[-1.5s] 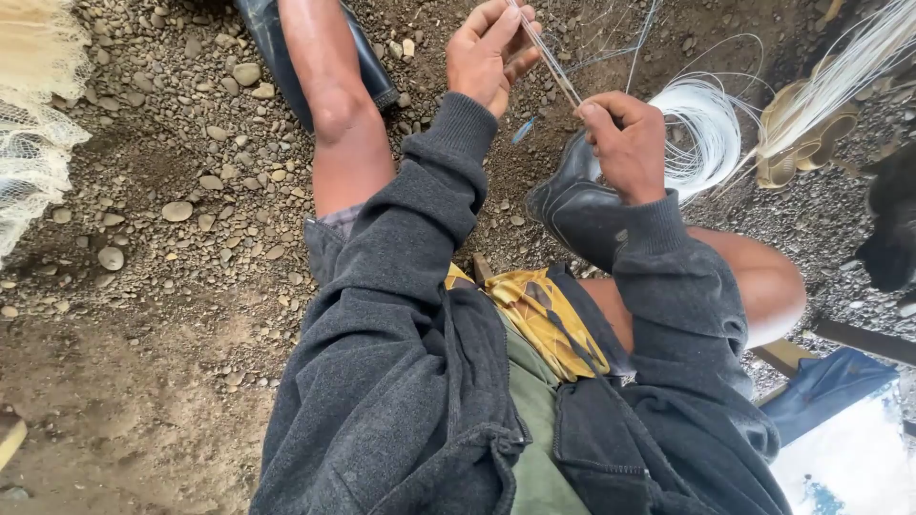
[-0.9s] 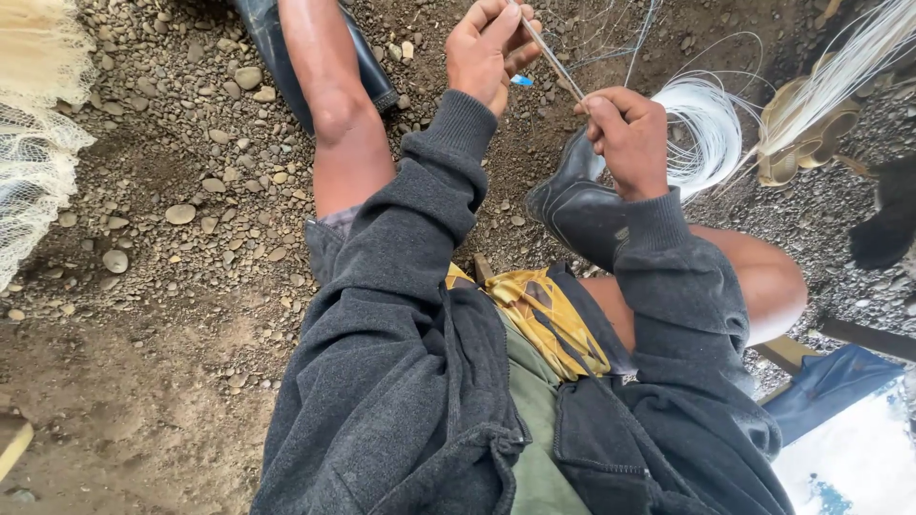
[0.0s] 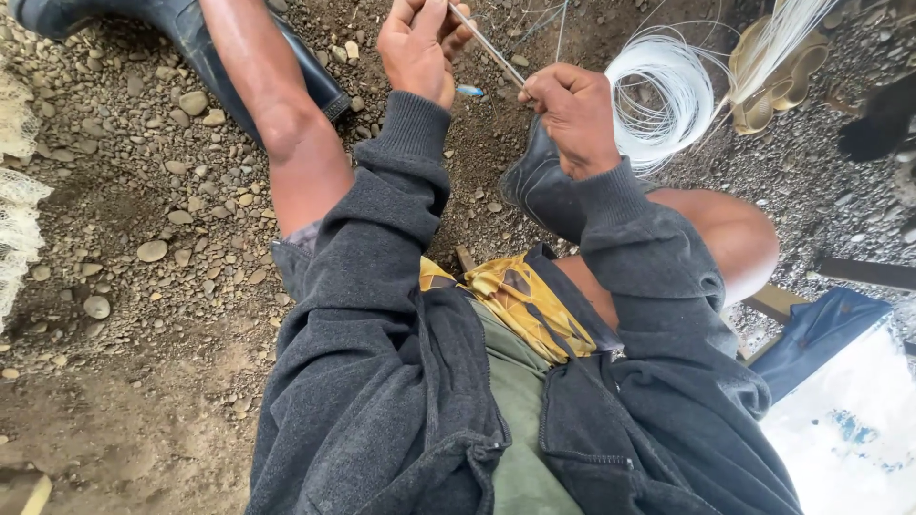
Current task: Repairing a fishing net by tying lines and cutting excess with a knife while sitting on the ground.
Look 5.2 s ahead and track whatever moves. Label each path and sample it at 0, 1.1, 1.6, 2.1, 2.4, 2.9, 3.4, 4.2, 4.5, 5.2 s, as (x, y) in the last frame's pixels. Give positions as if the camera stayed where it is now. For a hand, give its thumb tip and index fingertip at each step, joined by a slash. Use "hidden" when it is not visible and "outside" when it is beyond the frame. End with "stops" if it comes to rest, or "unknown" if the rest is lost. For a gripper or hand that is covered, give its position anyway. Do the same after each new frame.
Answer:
blue netting needle: (471, 92) (471, 92) (471, 92) (471, 92) (471, 92) (476, 147) (306, 274) hidden (421, 313) (448, 255)
white net edge lines: (490, 49) (488, 40) (489, 39) (481, 40) (484, 39) (469, 38) (473, 40) (457, 44) (455, 51) (467, 58)
left hand: outside outside outside outside (376, 71)/(362, 56) (491, 146)/(495, 140) (346, 196)/(356, 174) (303, 182)/(307, 162) (358, 242)/(367, 223) (378, 207)/(396, 181)
right hand: (530, 89)/(523, 93) (536, 87)/(522, 80) (528, 80)/(524, 82) (522, 83)/(512, 87) (525, 80)/(517, 84) (531, 82)/(515, 89) (521, 88)/(515, 93) (516, 96)/(502, 98) (507, 99)/(490, 105) (511, 107)/(499, 108)

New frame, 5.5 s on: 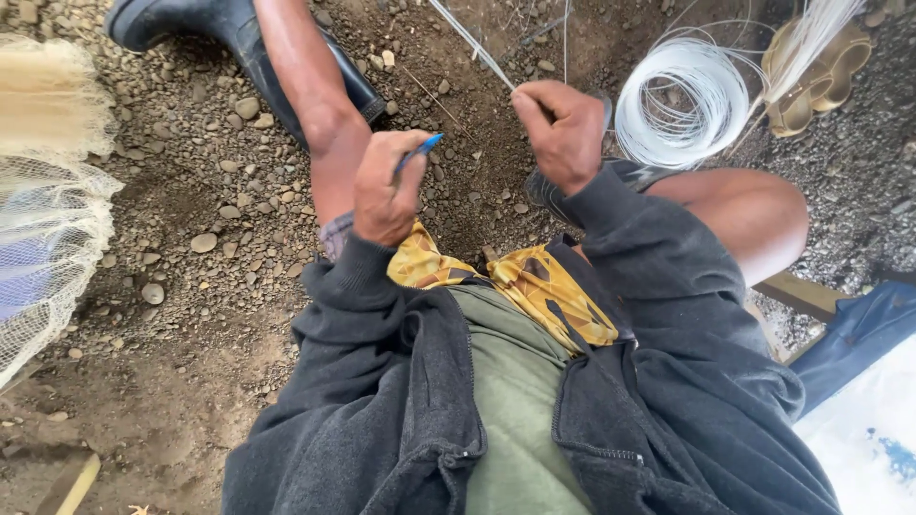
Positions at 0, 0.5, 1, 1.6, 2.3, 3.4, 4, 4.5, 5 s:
blue netting needle: (419, 150) (492, 96) (541, 76) hidden (411, 136) (487, 122) (507, 73) (519, 93) (510, 148)
white net edge lines: (475, 47) (459, 43) (445, 37) (438, 44) (443, 44) (445, 54) (435, 50) (429, 46) (437, 53)
left hand: (421, 157)/(429, 138) (451, 103)/(453, 88) (474, 86)/(468, 72) (405, 112)/(420, 106) (293, 94)/(292, 79) (445, 155)/(454, 133) (448, 118)/(455, 105) (472, 131)/(479, 118) (492, 177)/(489, 186)
right hand: (520, 97)/(512, 97) (505, 109)/(502, 111) (501, 116)/(497, 110) (488, 114)/(485, 115) (494, 115)/(484, 116) (499, 134)/(488, 118) (498, 138)/(485, 123) (496, 142)/(483, 131) (504, 133)/(483, 124)

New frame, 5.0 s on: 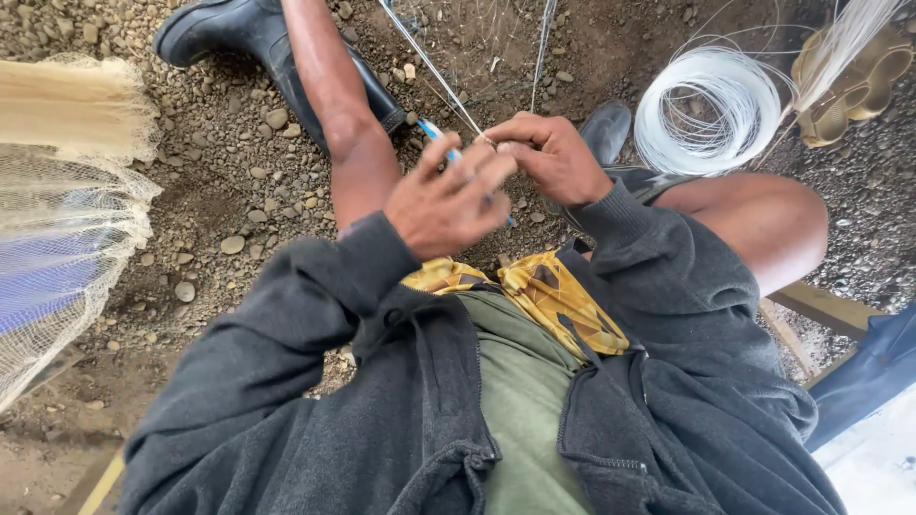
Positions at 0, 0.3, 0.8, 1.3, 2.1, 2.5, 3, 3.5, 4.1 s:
blue netting needle: (461, 164) (524, 272) (540, 274) (558, 321) (423, 149) (474, 122) (465, 120) (496, 112) (399, 165)
white net edge lines: (434, 69) (428, 73) (428, 72) (437, 67) (444, 45) (455, 45) (444, 47) (435, 42) (434, 62)
left hand: (490, 187)/(487, 196) (542, 286)/(557, 287) (540, 278)/(562, 265) (563, 325)/(586, 306) (450, 148)/(485, 121) (473, 119)/(478, 111) (484, 110)/(488, 101) (502, 118)/(500, 84) (354, 167)/(372, 154)
right hand: (502, 144)/(480, 135) (498, 144)/(477, 138) (487, 133)/(471, 135) (488, 129)/(482, 136) (512, 104)/(502, 113) (525, 105)/(515, 115) (514, 115)/(500, 123) (502, 119)/(497, 129) (491, 134)/(483, 135)

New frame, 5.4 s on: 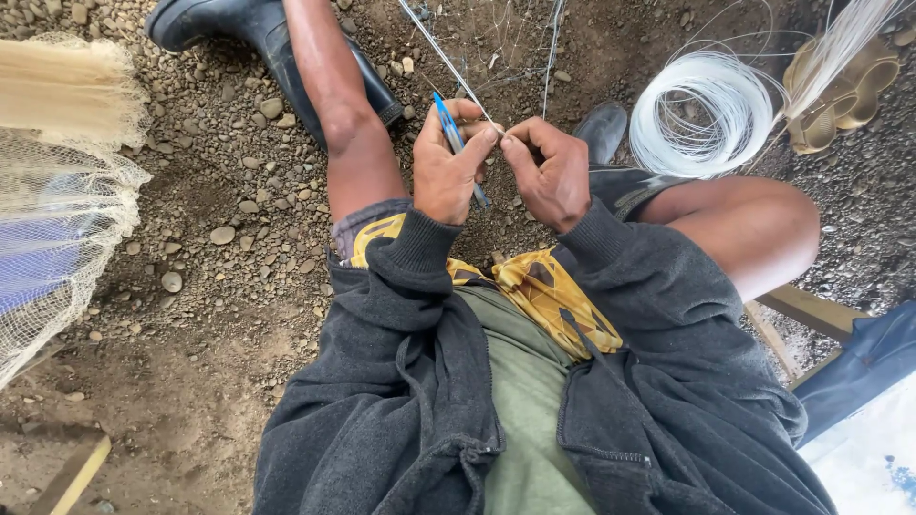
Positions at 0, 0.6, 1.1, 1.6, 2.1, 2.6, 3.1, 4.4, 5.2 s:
blue netting needle: (457, 143) (451, 150) (440, 151) (425, 185) (424, 218) (441, 238) (431, 290) (633, 331) (497, 125)
white net edge lines: (449, 66) (454, 66) (455, 69) (455, 69) (461, 71) (465, 73) (455, 69) (463, 49) (489, 48)
left hand: (491, 131)/(473, 110) (469, 118)/(466, 114) (407, 111)/(441, 108) (364, 157)/(421, 156) (389, 214)/(439, 211) (430, 245)/(463, 247) (427, 336)/(460, 309) (638, 328)/(670, 297) (503, 124)/(507, 116)
right hand: (511, 136)/(503, 150) (517, 133)/(506, 126) (515, 135)/(507, 127) (512, 135)/(505, 126) (514, 134)/(507, 125) (515, 134)/(511, 128) (508, 142)/(494, 125) (512, 129)/(515, 116) (557, 109)/(540, 118)

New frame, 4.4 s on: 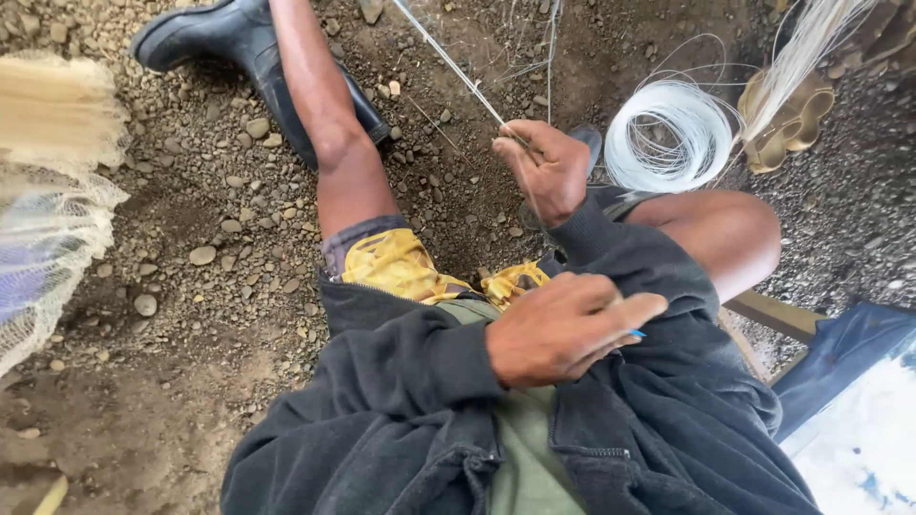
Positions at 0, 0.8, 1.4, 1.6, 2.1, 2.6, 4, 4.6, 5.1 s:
blue netting needle: (627, 333) (484, 138) (486, 120) (484, 129) (451, 148) (479, 162) (439, 147) (455, 150) (449, 152)
white net edge lines: (451, 64) (477, 64) (444, 66) (443, 71) (453, 72) (456, 74) (449, 82) stops
left hand: (631, 330)/(661, 299) (490, 136)/(494, 129) (505, 128)/(513, 115) (470, 140)/(485, 126) (469, 148)/(481, 136) (494, 176)/(518, 165) (477, 149)/(471, 131) (480, 147)/(489, 146) (484, 152)/(487, 154)
right hand: (499, 142)/(502, 129) (542, 122)/(526, 131) (510, 148)/(507, 147) (509, 143)/(500, 148) (516, 141)/(505, 150) (515, 142)/(507, 152) (509, 150)/(495, 157) (509, 150)/(494, 161) (504, 156)/(494, 166)

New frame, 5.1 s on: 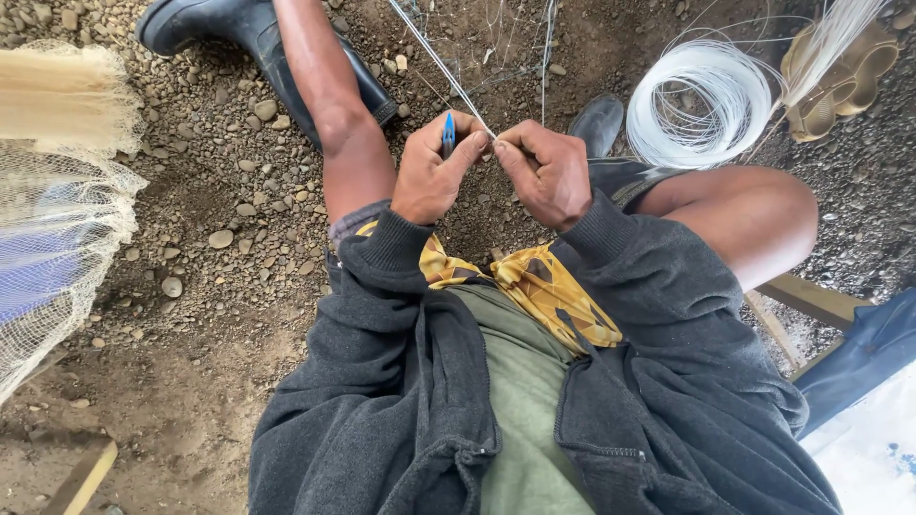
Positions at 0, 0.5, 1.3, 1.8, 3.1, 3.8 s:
blue netting needle: (448, 136) (455, 136) (451, 144) (446, 157) (501, 225) (411, 214)
left hand: (484, 135)/(488, 137) (478, 132)/(486, 137) (480, 136)/(487, 136) (472, 155)/(481, 143) (505, 194)/(511, 179) (445, 195)/(460, 190)
right hand: (504, 139)/(494, 150) (506, 135)/(493, 125) (517, 132)/(505, 122) (515, 133)/(507, 126) (499, 136)/(497, 142) (493, 137)/(489, 143)

